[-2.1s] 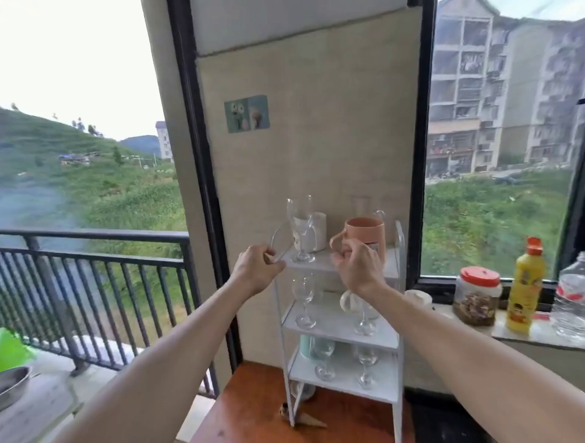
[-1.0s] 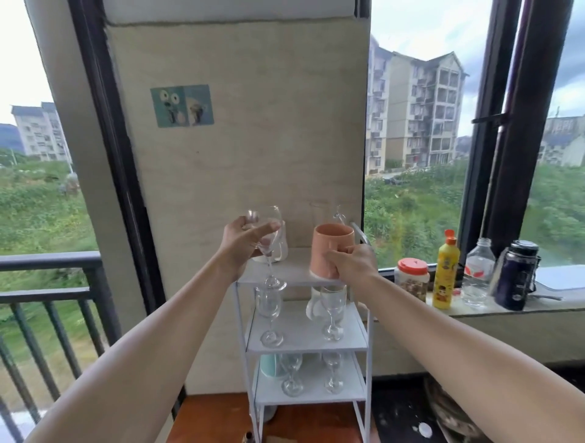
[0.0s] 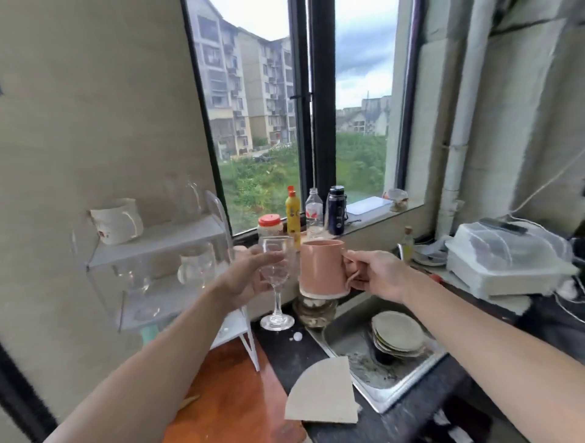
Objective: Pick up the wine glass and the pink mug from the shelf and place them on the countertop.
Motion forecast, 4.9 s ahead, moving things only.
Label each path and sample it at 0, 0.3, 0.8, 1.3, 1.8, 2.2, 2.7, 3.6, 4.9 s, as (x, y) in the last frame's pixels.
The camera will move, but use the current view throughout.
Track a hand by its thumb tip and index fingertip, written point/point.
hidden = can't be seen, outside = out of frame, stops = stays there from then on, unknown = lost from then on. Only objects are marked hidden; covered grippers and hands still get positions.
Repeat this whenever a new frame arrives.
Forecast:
clear wine glass: (276, 281) (444, 301) outside outside outside outside outside outside outside
pink mug: (323, 269) (478, 304) outside outside outside outside outside outside hidden
left hand: (287, 258)/(285, 252) (445, 285)/(444, 275) outside outside outside outside outside outside outside
right hand: (344, 254)/(345, 262) (509, 292)/(517, 300) outside outside outside outside outside outside outside

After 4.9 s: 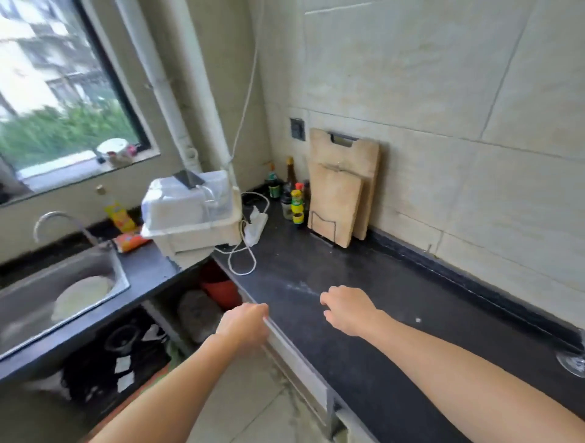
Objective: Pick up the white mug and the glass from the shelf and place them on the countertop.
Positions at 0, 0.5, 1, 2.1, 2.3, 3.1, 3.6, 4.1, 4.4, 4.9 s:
smooth clear glass mug: hidden hidden outside outside outside outside outside outside outside (10, 335)
left hand: (266, 326)/(267, 315) outside outside outside outside outside outside outside outside outside
right hand: (327, 304)/(326, 301) outside/(7, 387) outside outside outside outside outside outside outside (7, 328)/outside

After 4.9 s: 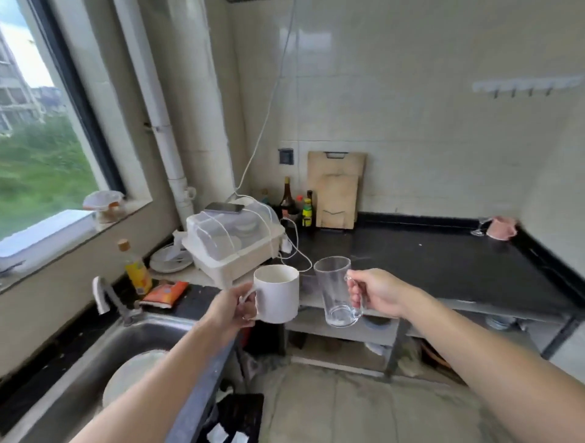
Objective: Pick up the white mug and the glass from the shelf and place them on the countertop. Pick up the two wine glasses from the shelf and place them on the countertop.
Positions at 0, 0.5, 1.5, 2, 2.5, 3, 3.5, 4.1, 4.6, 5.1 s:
plain white mug: (276, 293) (400, 247) (446, 212) (447, 219) stops
smooth clear glass mug: (336, 291) (452, 267) (483, 222) (467, 223) (463, 223) stops
left hand: (254, 286)/(248, 301) (384, 236)/(384, 245) (439, 207)/(443, 211) (441, 215)/(445, 217) (443, 218)/(448, 223) (436, 219)/(434, 221) (394, 224)/(391, 228) (316, 307)/(310, 314) outside unknown
right hand: (349, 275)/(352, 285) (467, 256)/(469, 261) (492, 214)/(489, 216) (474, 215)/(473, 219) (472, 218)/(470, 221) (474, 214)/(475, 216) (412, 209)/(410, 210) (323, 268)/(312, 266) (165, 434)/(140, 442) outside

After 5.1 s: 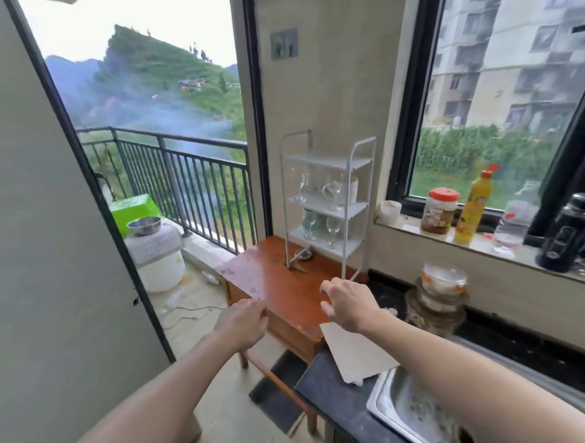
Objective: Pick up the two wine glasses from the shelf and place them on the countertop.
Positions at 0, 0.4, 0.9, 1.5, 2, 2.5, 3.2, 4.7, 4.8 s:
clear wine glass: (301, 184) (301, 184) (301, 184) (302, 185) (312, 227) (409, 356) hidden hidden hidden
clear wine glass: (335, 191) (335, 191) (335, 191) (332, 194) (339, 249) outside hidden hidden hidden
left hand: (267, 310)/(266, 313) (256, 236)/(259, 240) (280, 195)/(281, 189) (308, 177)/(302, 175) (316, 215)/(318, 216) (418, 348)/(427, 352) unknown
right hand: (321, 298)/(323, 290) (306, 229)/(311, 225) (317, 195)/(338, 189) (321, 183)/(342, 183) (332, 236)/(346, 239) (462, 422)/outside unknown

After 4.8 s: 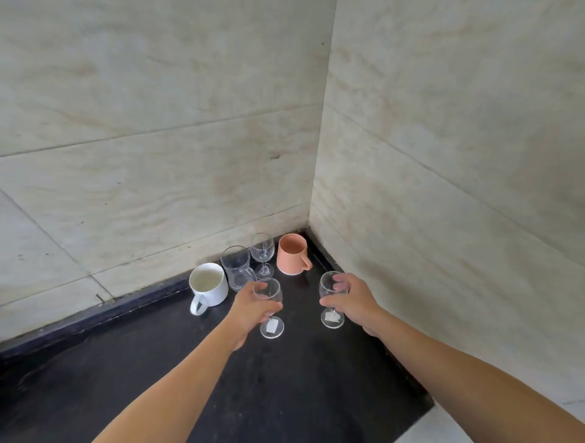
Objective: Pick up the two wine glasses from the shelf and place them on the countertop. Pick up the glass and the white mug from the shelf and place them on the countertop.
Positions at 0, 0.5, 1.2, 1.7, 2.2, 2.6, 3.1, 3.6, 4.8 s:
clear wine glass: (270, 307) (279, 279) stops
clear wine glass: (333, 298) (315, 273) stops
left hand: (282, 307)/(271, 287) (287, 286)/(285, 270) (262, 314)/(257, 303) outside unknown
right hand: (319, 304)/(332, 279) (306, 282)/(309, 266) (320, 297)/(322, 285) outside unknown

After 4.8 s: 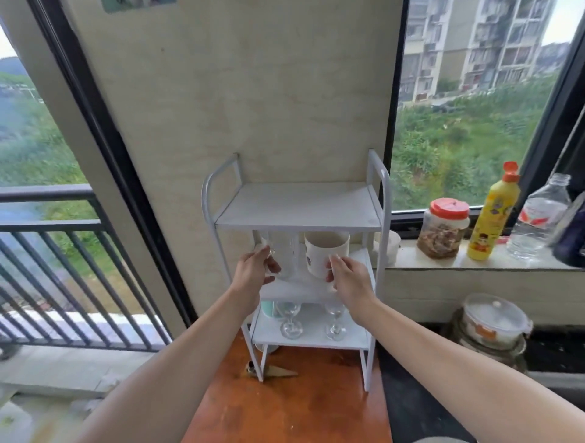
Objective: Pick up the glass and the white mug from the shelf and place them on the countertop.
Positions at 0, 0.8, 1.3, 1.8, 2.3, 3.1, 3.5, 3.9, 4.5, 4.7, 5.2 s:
ribbed clear glass mug: (282, 254) (386, 417) hidden hidden hidden hidden hidden hidden hidden hidden hidden
white mug with printed characters: (326, 254) outside hidden hidden hidden hidden hidden hidden hidden hidden hidden
left hand: (268, 247)/(273, 264) (351, 379)/(342, 416) unknown
right hand: (335, 257)/(327, 270) outside unknown

